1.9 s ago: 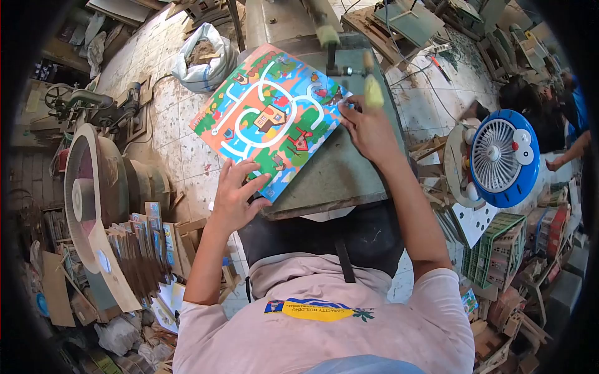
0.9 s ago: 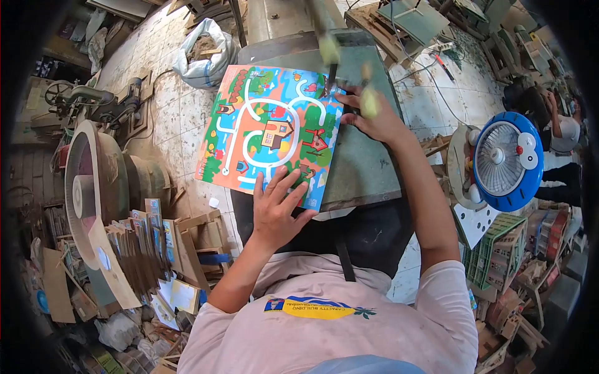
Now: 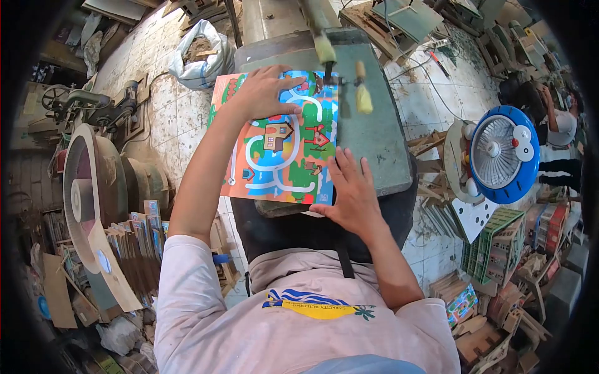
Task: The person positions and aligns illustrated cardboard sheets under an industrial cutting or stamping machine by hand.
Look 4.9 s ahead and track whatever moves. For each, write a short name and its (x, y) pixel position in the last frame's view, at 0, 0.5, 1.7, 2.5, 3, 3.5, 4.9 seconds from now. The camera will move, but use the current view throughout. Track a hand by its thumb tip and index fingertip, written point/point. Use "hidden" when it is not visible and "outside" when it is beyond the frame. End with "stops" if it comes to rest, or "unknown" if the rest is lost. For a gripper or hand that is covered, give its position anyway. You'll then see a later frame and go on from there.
colorful illustrated maze board: (276, 136) (279, 136) (280, 135) (325, 158) (343, 157) (352, 147) (362, 104)
left hand: (298, 113)/(302, 80) (295, 110)/(297, 78) (291, 108)/(291, 76) (294, 145)/(271, 115) (291, 160)/(273, 130) (288, 183)/(290, 140) (315, 169)/(310, 140)

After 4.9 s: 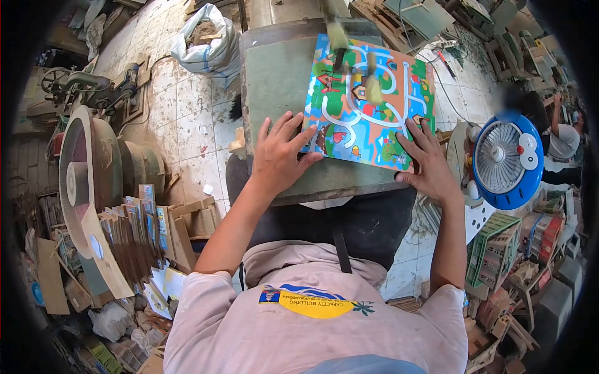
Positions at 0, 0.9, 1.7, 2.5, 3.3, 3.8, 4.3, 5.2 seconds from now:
colorful illustrated maze board: (370, 95) (368, 88) (370, 87) (381, 97) (372, 113) (374, 121) (372, 125) (367, 134)
left hand: (318, 159)/(314, 128) (327, 153)/(319, 122) (320, 146)/(315, 115) (307, 139)/(310, 112) (338, 159)/(330, 134) (330, 153)/(325, 136) (323, 145)/(320, 129) (314, 124)/(307, 105)
right hand: (393, 183)/(399, 134) (402, 164)/(404, 122) (400, 163)/(401, 124) (389, 173)/(404, 144) (414, 116)/(432, 98) (415, 138)/(434, 118) (414, 146)/(435, 129) (393, 211)/(406, 162)

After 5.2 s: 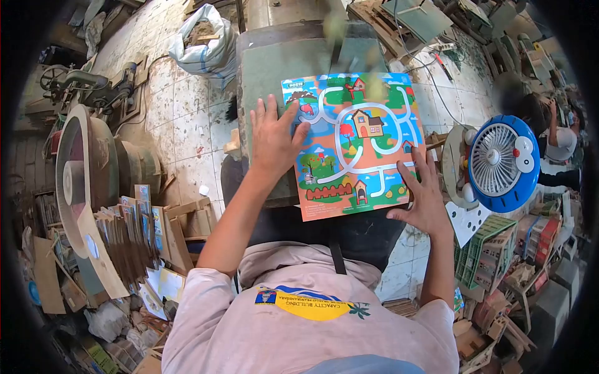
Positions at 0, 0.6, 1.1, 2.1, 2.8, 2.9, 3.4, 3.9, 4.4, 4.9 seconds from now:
colorful illustrated maze board: (359, 136) (356, 136) (356, 134) (351, 137) (342, 140) (340, 141) (330, 141) (320, 137) (314, 135) (311, 128)
left hand: (306, 126)/(299, 107) (304, 115)/(297, 96) (304, 110)/(299, 91) (303, 113)/(303, 88) (265, 188)/(272, 154) (260, 183)/(268, 149) (244, 159)/(250, 126) (250, 158)/(232, 131) (276, 225)/(264, 172) (253, 210)/(248, 159)
right hand: (385, 213)/(399, 164) (374, 213)/(391, 168) (367, 212)/(387, 171) (359, 192)/(380, 158) (343, 126)/(343, 95) (342, 126)/(344, 96) (336, 126)/(349, 97) (331, 125)/(351, 97) (336, 127)/(349, 98) (347, 132)/(352, 103)

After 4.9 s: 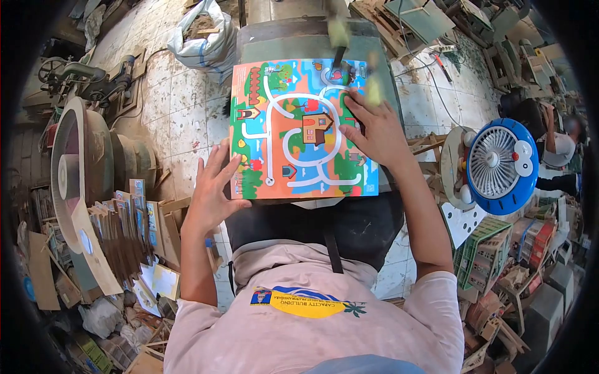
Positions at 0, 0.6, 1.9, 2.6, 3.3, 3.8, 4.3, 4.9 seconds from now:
colorful illustrated maze board: (305, 124) (292, 102) (289, 99) (285, 100) (287, 100) stops
left hand: (245, 206)/(241, 154) (203, 103)/(206, 81) (206, 116)/(200, 91) (213, 139)/(202, 110) (222, 146)/(207, 113) (228, 154)/(212, 125) (230, 156)/(212, 118) (239, 157)/(215, 116)
right hand: (343, 129)/(348, 100) (322, 166)/(333, 126) (330, 152)/(337, 114) (339, 151)/(340, 107) (334, 161)/(340, 110) (344, 155)/(342, 103) (329, 186)/(343, 135) (326, 180)/(345, 135)

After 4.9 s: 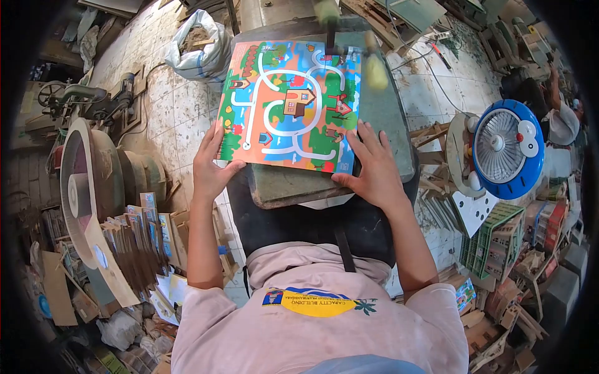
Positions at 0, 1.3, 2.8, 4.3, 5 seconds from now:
left hand: (248, 163)/(221, 124) (249, 158)/(224, 122) (264, 167)/(232, 139) (251, 187)/(238, 147) (274, 196)/(250, 163)
right hand: (336, 178)/(350, 132) (341, 165)/(352, 118) (357, 145)/(349, 98) (350, 136)/(355, 101) (356, 123)/(355, 92)

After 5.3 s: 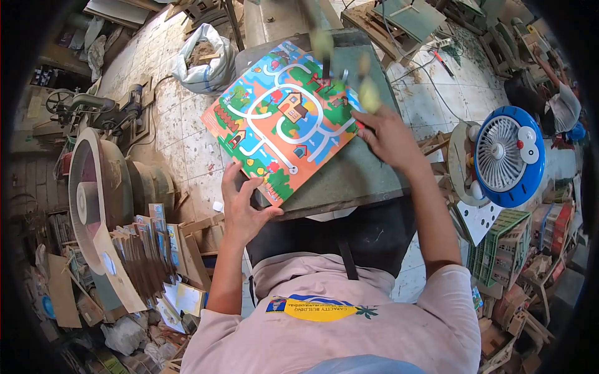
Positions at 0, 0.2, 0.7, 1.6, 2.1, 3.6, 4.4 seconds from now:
colorful illustrated maze board: (285, 112) (285, 114) (286, 118) (286, 120) (285, 118) (311, 81) (317, 83)
left hand: (282, 211)/(259, 178) (282, 213)/(269, 172) (301, 216)/(280, 174) (329, 210)/(295, 176) (326, 208)/(298, 173) (253, 131)/(246, 108) (310, 132)/(264, 107)
right hand: (355, 143)/(353, 112) (348, 145)/(348, 117) (349, 137)/(348, 108) (352, 123)/(345, 96) (352, 119)/(344, 90) (352, 146)/(355, 128) (367, 157)/(360, 126)

